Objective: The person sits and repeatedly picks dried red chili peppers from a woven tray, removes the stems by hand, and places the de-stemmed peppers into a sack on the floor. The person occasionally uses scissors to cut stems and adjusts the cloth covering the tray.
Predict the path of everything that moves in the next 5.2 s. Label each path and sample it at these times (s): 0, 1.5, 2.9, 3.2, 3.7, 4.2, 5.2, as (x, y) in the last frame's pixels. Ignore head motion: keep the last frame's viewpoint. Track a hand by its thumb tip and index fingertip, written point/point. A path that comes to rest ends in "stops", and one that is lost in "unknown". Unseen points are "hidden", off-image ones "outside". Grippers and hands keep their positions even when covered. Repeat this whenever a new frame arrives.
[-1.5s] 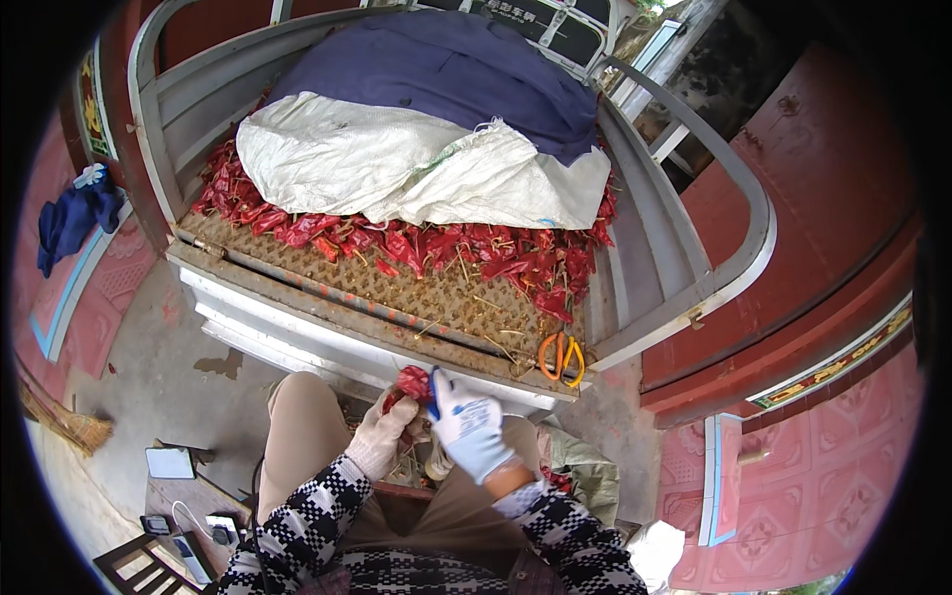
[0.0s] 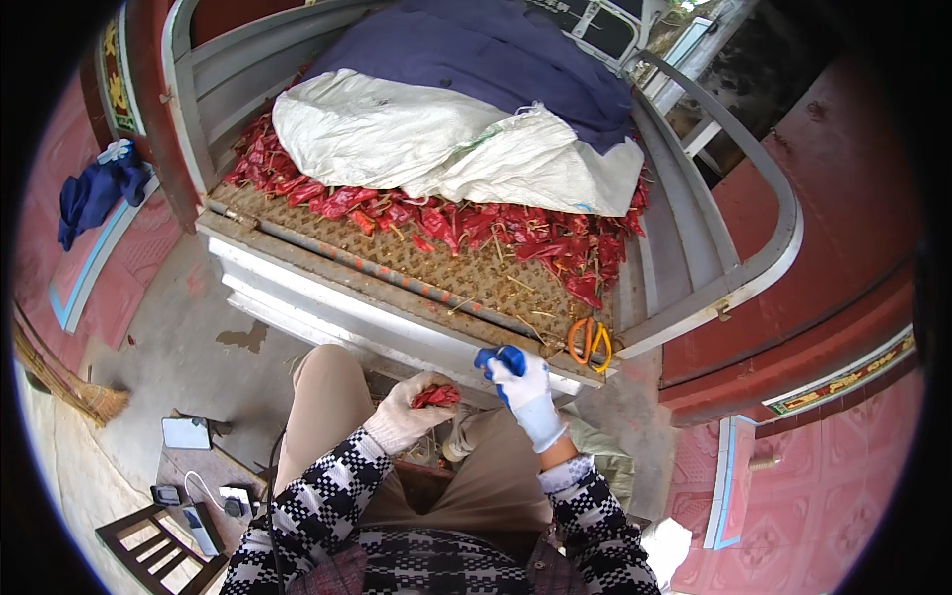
bunch of dried red chili peppers: (436, 396) (419, 377) (426, 383) (422, 387) (425, 386) (422, 385) (416, 385)
left hand: (453, 412)/(454, 393) (435, 392)/(430, 366) (440, 392)/(448, 378) (428, 395)/(444, 382) (442, 399)/(449, 381) (438, 399)/(445, 393) (430, 409)/(426, 399)
right hand: (486, 357)/(484, 353) (451, 406)/(462, 390) (444, 423)/(453, 399) (473, 385)/(467, 365) (457, 383)/(458, 368) (452, 395)/(448, 369) (582, 293)/(605, 273)

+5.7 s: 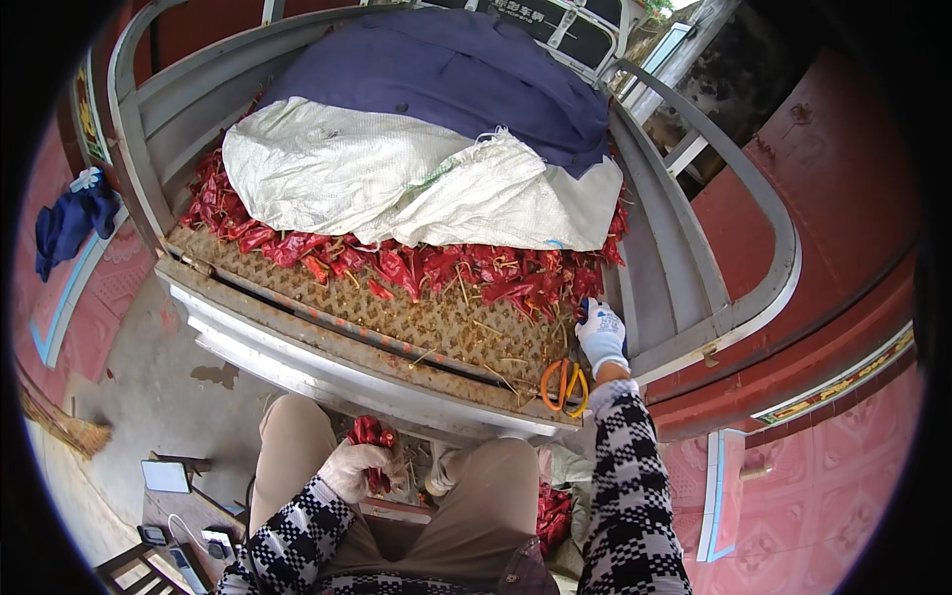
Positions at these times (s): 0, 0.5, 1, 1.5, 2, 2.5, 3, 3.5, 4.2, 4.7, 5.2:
bunch of dried red chili peppers: (370, 439) (378, 436) (382, 437) (383, 437) (373, 437) (407, 452) (498, 485) hidden hidden hidden hidden
dried red chili pepper: (583, 308) (479, 404) (405, 441) hidden hidden hidden hidden hidden hidden hidden hidden
bunch of dried red chili peppers: hidden hidden hidden hidden hidden hidden hidden hidden hidden (468, 447) (420, 460)
left hand: (385, 463)/(385, 452) (392, 450)/(411, 429) (405, 459)/(415, 435) (405, 467)/(409, 435) (396, 464)/(404, 442) (420, 470)/(408, 422) (444, 524)/(451, 447) (424, 484)/(425, 431) (405, 459)/(411, 426) (427, 477)/(430, 421) (431, 476)/(436, 460)
right hand: (580, 326)/(591, 304) (492, 399)/(477, 383) (420, 456)/(418, 420) (414, 455)/(411, 436) (445, 419)/(440, 408) (408, 478)/(432, 431) (506, 485)/(513, 466) (600, 433)/(622, 414) (592, 288)/(602, 275) (514, 442)/(506, 420) (442, 464)/(435, 430)

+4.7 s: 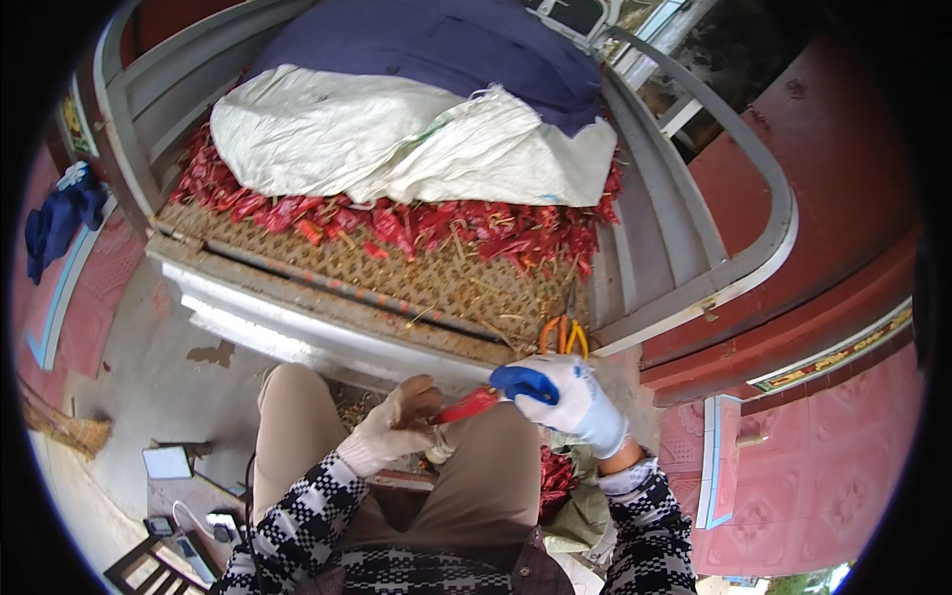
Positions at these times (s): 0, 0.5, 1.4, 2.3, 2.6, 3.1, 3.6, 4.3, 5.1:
bunch of dried red chili peppers: (469, 405) (420, 422) (419, 418) (408, 417) (393, 412) (384, 405) (383, 399) (398, 405) (396, 421)
dried red chili pepper: hidden hidden hidden hidden hidden hidden (554, 298) (408, 403) hidden
left hand: (427, 440)/(428, 383) (431, 439)/(436, 423) (432, 434)/(418, 426) (422, 429)/(414, 412) (421, 429)/(404, 410) (409, 421)/(407, 414) (402, 405)/(420, 397) (410, 412)/(421, 403) (424, 445)/(434, 423)
right hand: (516, 398)/(506, 376) (442, 425)/(434, 390) (428, 412)/(421, 398) (440, 386)/(440, 373) (504, 309)/(523, 301) (541, 271)/(547, 267) (550, 337)/(557, 318) (406, 467)/(399, 449) (418, 418)/(410, 399)

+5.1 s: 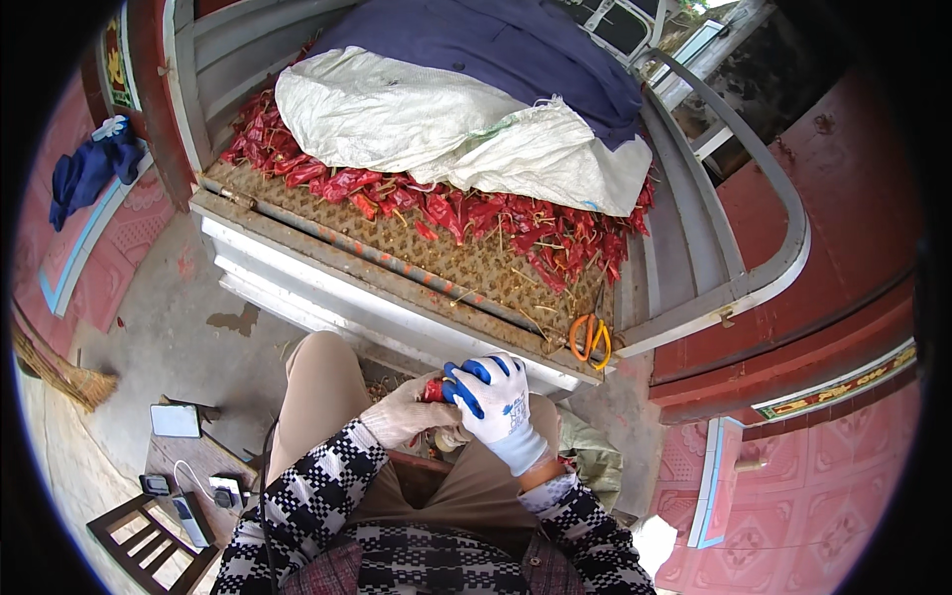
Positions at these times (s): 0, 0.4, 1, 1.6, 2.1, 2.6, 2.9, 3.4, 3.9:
bunch of dried red chili peppers: (434, 391) (443, 393) (446, 390) (432, 388) (440, 399) (455, 403) (438, 383) (434, 390) (440, 392)
dried red chili pepper: hidden hidden hidden (558, 282) (515, 335) (464, 398) (448, 381) hidden hidden
left hand: (458, 416)/(469, 398) (463, 413)/(463, 402) (465, 414)/(463, 396) (455, 410)/(449, 395) (459, 413)/(460, 392) (462, 418)/(471, 375) (458, 410)/(459, 372) (459, 416)/(464, 391) (457, 415)/(462, 399)
right hand: (456, 390)/(451, 370) (459, 380)/(453, 375) (484, 352)/(477, 353) (564, 295)/(577, 277) (542, 353)/(543, 349) (489, 400)/(479, 403) (490, 386)/(478, 359) (461, 398)/(455, 374) (465, 390)/(457, 377)

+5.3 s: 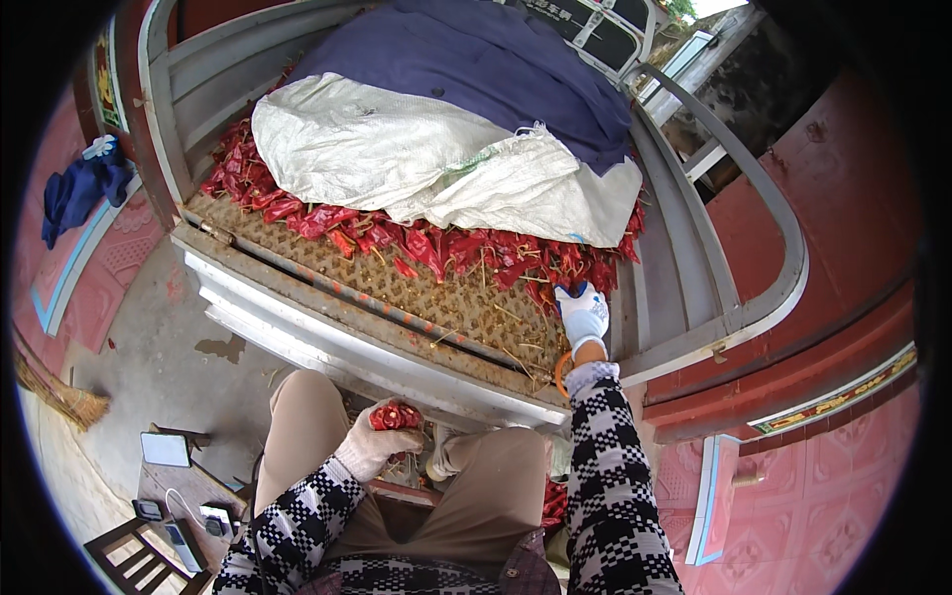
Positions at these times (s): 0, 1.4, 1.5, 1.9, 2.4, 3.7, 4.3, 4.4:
bunch of dried red chili peppers: (394, 416) (397, 405) (393, 406) (398, 408) (396, 415) (398, 409) (454, 441) (493, 454)
left hand: (415, 442)/(416, 422) (413, 424)/(417, 402) (412, 426)/(415, 403) (414, 431)/(415, 400) (415, 442)/(425, 417) (414, 431)/(418, 412) (448, 484)/(447, 418) (454, 490)/(464, 420)
right hand: (559, 291)/(582, 291) (420, 438)/(428, 425) (417, 442)/(426, 426) (422, 440)/(438, 394) (426, 434)/(421, 407) (460, 415)/(451, 396) (450, 446)/(463, 415) (493, 453)/(502, 426)

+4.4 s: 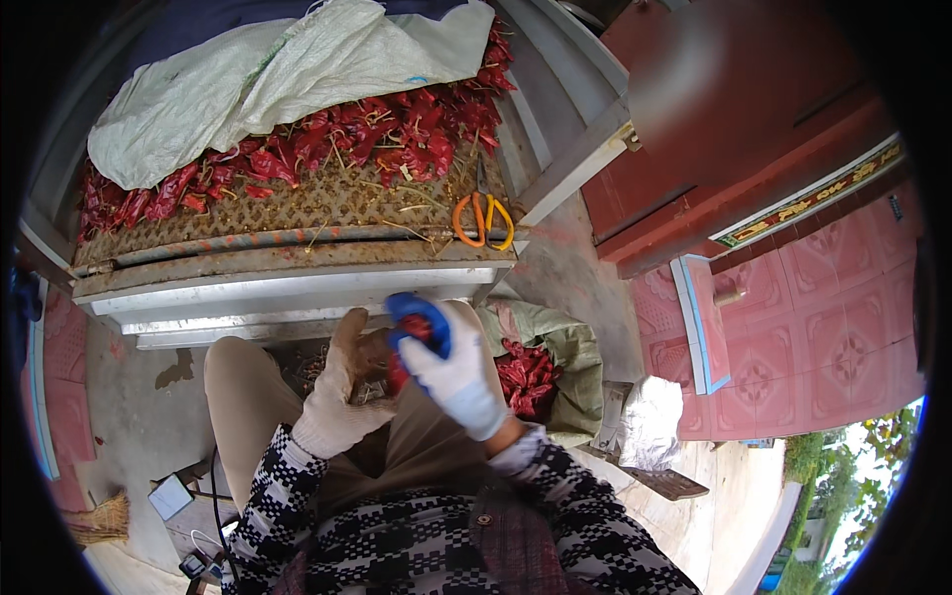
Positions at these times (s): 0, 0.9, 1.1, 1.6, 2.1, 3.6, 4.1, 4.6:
dried red chili pepper: hidden hidden (433, 152) (411, 234) (330, 372) (306, 337) (300, 342) (285, 333)
left hand: (386, 397)/(359, 314) (332, 365)/(326, 320) (328, 361)/(324, 321) (332, 348)/(331, 314) (325, 344)/(339, 324) (323, 350)/(324, 334) (325, 355)/(323, 340) (306, 341)/(313, 317)
right hand: (405, 339)/(405, 305) (438, 171)/(471, 139) (429, 171)/(455, 136) (418, 239)/(408, 212) (330, 359)/(321, 309) (392, 243)/(398, 224) (410, 164)/(427, 136) (427, 179)/(414, 165)

